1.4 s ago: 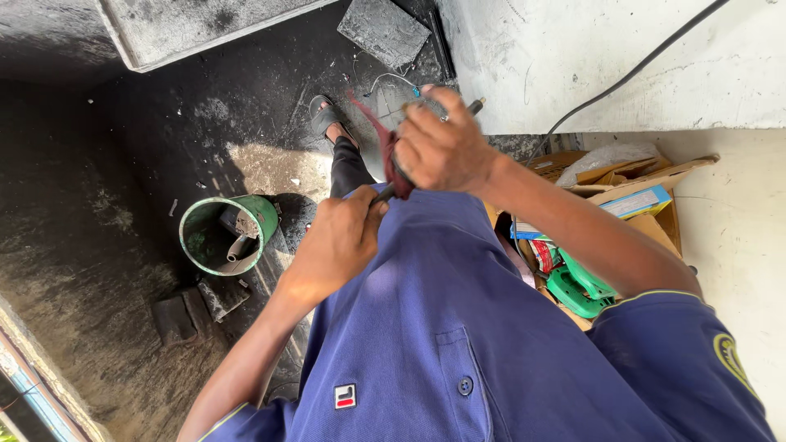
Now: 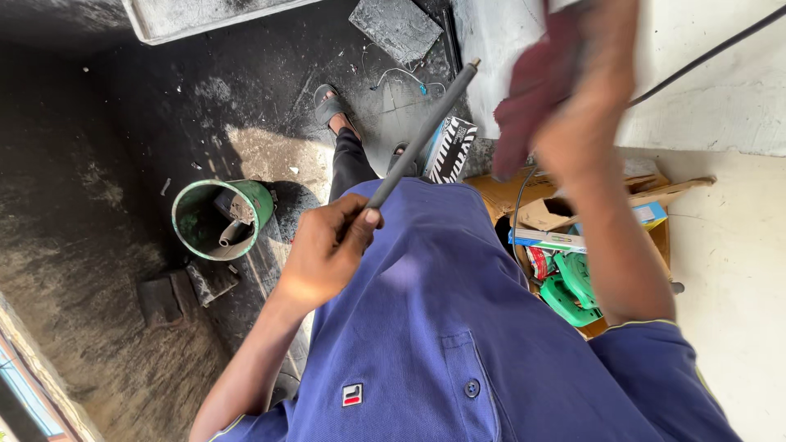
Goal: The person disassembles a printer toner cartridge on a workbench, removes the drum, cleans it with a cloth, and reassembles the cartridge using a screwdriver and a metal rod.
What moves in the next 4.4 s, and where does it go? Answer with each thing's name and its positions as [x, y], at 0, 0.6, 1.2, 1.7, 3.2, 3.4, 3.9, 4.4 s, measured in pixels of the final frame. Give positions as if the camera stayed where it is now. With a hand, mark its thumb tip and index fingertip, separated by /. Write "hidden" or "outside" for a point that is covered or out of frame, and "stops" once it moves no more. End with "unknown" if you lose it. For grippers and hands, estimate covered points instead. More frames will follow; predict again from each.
dark gray roller rod: [418, 144] [419, 165] [446, 146] [425, 149] [445, 75] [456, 65] [432, 69] [445, 77]
maroon cloth: [538, 86] [423, 132] [462, 87] [537, 28] [400, 119] [388, 128] [395, 108] [382, 121]
left hand: [377, 216]/[378, 227] [365, 235]/[359, 243] [379, 225]/[374, 234] [375, 224]/[373, 235] [406, 171]/[401, 165] [411, 170]/[410, 154] [410, 169]/[409, 143] [422, 157]/[427, 176]
right hand: [465, 97]/[471, 70] [421, 113]/[438, 115] [457, 90]/[482, 90] outside [451, 63]/[441, 65] [415, 58]/[418, 90] [403, 58]/[407, 89] [390, 76]/[401, 102]

